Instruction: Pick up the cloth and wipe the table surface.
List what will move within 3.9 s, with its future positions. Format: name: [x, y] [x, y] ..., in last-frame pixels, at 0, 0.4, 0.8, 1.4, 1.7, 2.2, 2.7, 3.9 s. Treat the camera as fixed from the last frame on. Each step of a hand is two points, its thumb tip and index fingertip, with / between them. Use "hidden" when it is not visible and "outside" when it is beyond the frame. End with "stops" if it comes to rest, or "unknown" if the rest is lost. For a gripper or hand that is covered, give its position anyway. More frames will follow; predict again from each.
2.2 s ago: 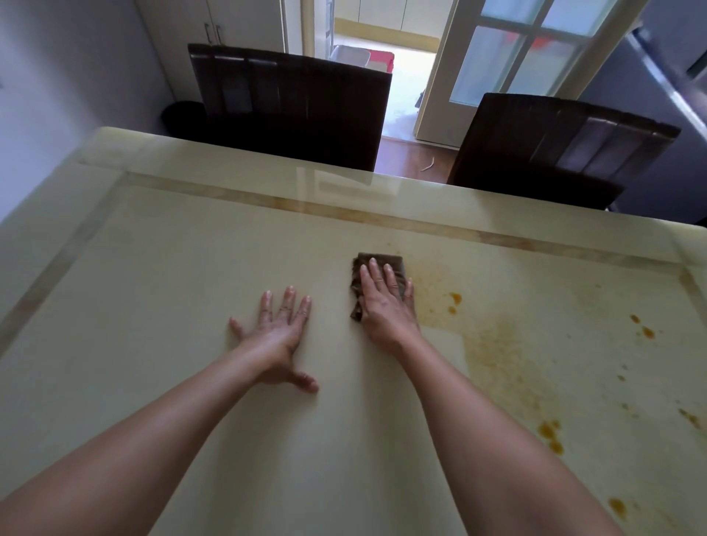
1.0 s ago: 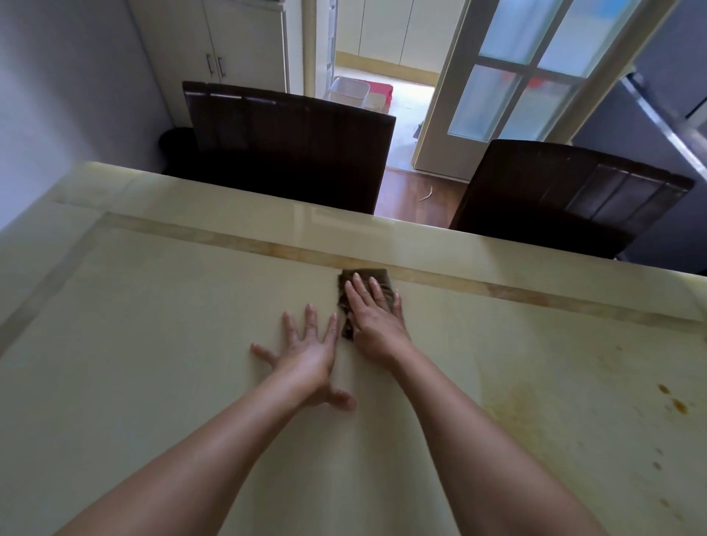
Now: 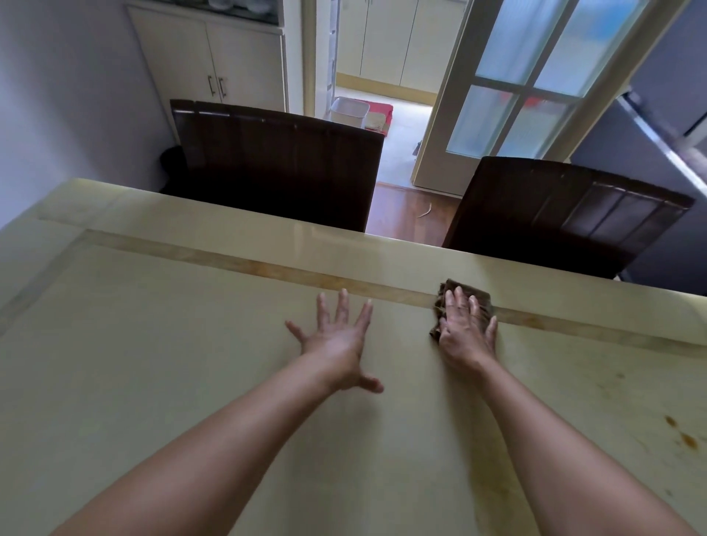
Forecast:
brown cloth: [461, 311] [399, 275] [410, 256] [507, 296] [442, 335] [466, 359] [524, 397] [549, 526]
left hand: [383, 387]/[366, 297] [395, 386]/[375, 302] [394, 385]/[376, 302] [397, 383]/[379, 301] [398, 388]/[378, 304] [413, 476]/[403, 369] [414, 475]/[405, 368] outside/[404, 452]
right hand: [445, 320]/[449, 290] [387, 286]/[386, 255] [402, 262]/[398, 235] [487, 301]/[493, 277] [427, 348]/[429, 307] [452, 369]/[452, 329] [491, 402]/[515, 365] [508, 531]/[545, 484]

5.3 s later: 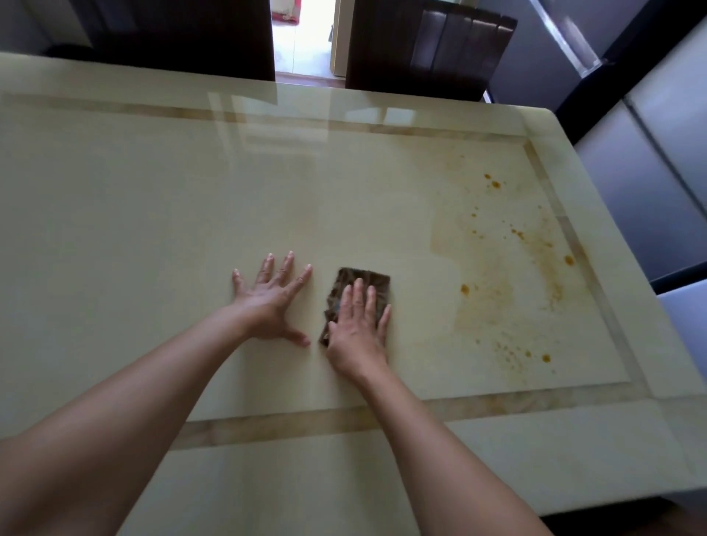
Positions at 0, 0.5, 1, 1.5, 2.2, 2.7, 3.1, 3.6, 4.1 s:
brown cloth: [357, 306] [397, 358] [420, 375] [352, 446] [517, 467] [522, 426] [480, 397] [549, 373] [439, 346]
left hand: [310, 343]/[309, 262] [301, 418]/[310, 321] [299, 418]/[309, 320] [313, 441]/[332, 342] [406, 478]/[407, 368] [419, 446]/[408, 341] [419, 444]/[408, 343] [420, 445]/[407, 342] [413, 407]/[408, 322]
right hand: [333, 319]/[352, 282] [381, 376]/[389, 332] [391, 391]/[415, 350] [358, 471]/[341, 431] [532, 476]/[504, 452] [517, 423]/[502, 393] [483, 421]/[458, 374] [538, 389]/[540, 347] [431, 364]/[420, 318]

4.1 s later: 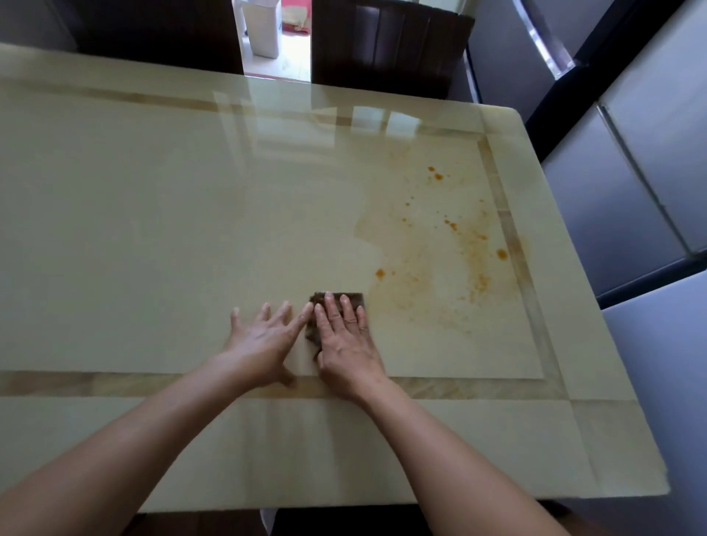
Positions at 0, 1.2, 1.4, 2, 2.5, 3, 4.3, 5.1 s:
brown cloth: [337, 324] [363, 258] [399, 245] [365, 247] [370, 209] [413, 197] [420, 166] [394, 126]
left hand: [297, 381]/[307, 298] [330, 323]/[327, 246] [329, 323]/[326, 246] [331, 307]/[327, 244] [348, 237]/[334, 176] [346, 230]/[330, 174] [368, 192]/[350, 142] [366, 195]/[350, 145]
right hand: [325, 341]/[321, 295] [349, 274]/[351, 235] [383, 258]/[387, 225] [349, 257]/[347, 233] [355, 213]/[357, 189] [396, 199]/[403, 179] [405, 169]/[413, 150] [382, 124]/[383, 110]

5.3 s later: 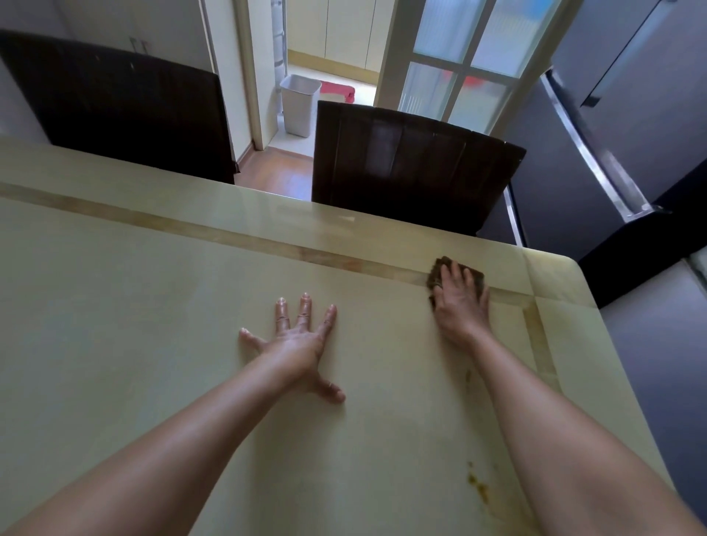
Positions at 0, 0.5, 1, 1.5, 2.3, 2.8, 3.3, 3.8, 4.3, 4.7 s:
brown cloth: [455, 287] [396, 286] [374, 246] [477, 262] [407, 334] [500, 362] [448, 428] [472, 481] outside outside
left hand: [344, 398]/[333, 304] [345, 399]/[333, 301] [372, 369]/[364, 283] [371, 370]/[364, 284] [377, 369]/[366, 287] [387, 486]/[384, 370] [389, 488]/[385, 372] outside/[380, 458] outside/[379, 461] outside
right hand: [437, 285]/[445, 263] [376, 288]/[382, 259] [363, 247]/[362, 221] [464, 258]/[469, 236] [388, 344]/[394, 305] [480, 363]/[489, 331] [419, 436]/[437, 387] [450, 492]/[457, 434] outside/[484, 521] outside

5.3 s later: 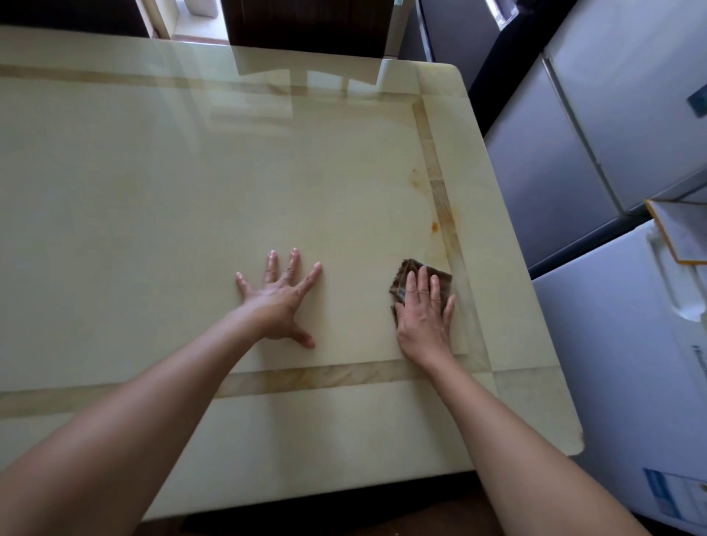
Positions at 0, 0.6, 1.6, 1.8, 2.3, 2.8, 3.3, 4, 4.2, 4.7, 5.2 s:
brown cloth: [420, 292] [364, 380] [350, 427] [403, 430] [525, 416] [461, 389] [506, 358] [438, 330] [422, 302] [508, 284] [423, 267]
left hand: [314, 346]/[318, 262] [326, 367]/[334, 280] [325, 403]/[339, 315] [326, 406]/[340, 315] [329, 404]/[339, 312] [397, 397]/[402, 306] [404, 374]/[396, 286] [402, 372]/[392, 280] [401, 372]/[389, 283] [401, 371]/[387, 282] [392, 306]/[381, 226]
right hand: [399, 301]/[413, 270] [352, 399]/[350, 352] [376, 448]/[356, 421] [418, 440]/[407, 426] [538, 428]/[534, 429] [473, 402]/[450, 368] [507, 387]/[501, 348] [434, 357]/[426, 318] [409, 318]/[408, 276] [496, 293]/[508, 264] [405, 275]/[406, 243]

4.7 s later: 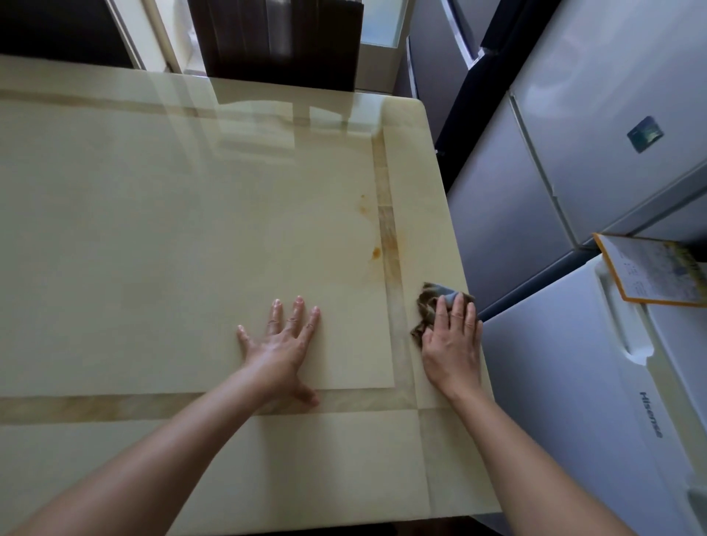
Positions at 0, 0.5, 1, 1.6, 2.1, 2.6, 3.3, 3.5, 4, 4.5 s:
brown cloth: [444, 314] [355, 292] [417, 251] [390, 238] [372, 200] [422, 195] [366, 179] [362, 167] [415, 154] [349, 134]
left hand: [316, 401]/[315, 306] [314, 331]/[309, 248] [327, 278]/[323, 211] [327, 280]/[324, 211] [324, 278]/[322, 210] [325, 279]/[321, 211] [331, 207]/[325, 149] [337, 198]/[331, 145] stops
right hand: [431, 323]/[446, 293] [334, 299]/[340, 267] [401, 253]/[411, 228] [370, 239]/[382, 219] [358, 202]/[364, 181] [408, 197]/[418, 180] [347, 181]/[354, 160] [346, 168]/[352, 148] [401, 152]/[411, 140] [336, 136]/[338, 121]

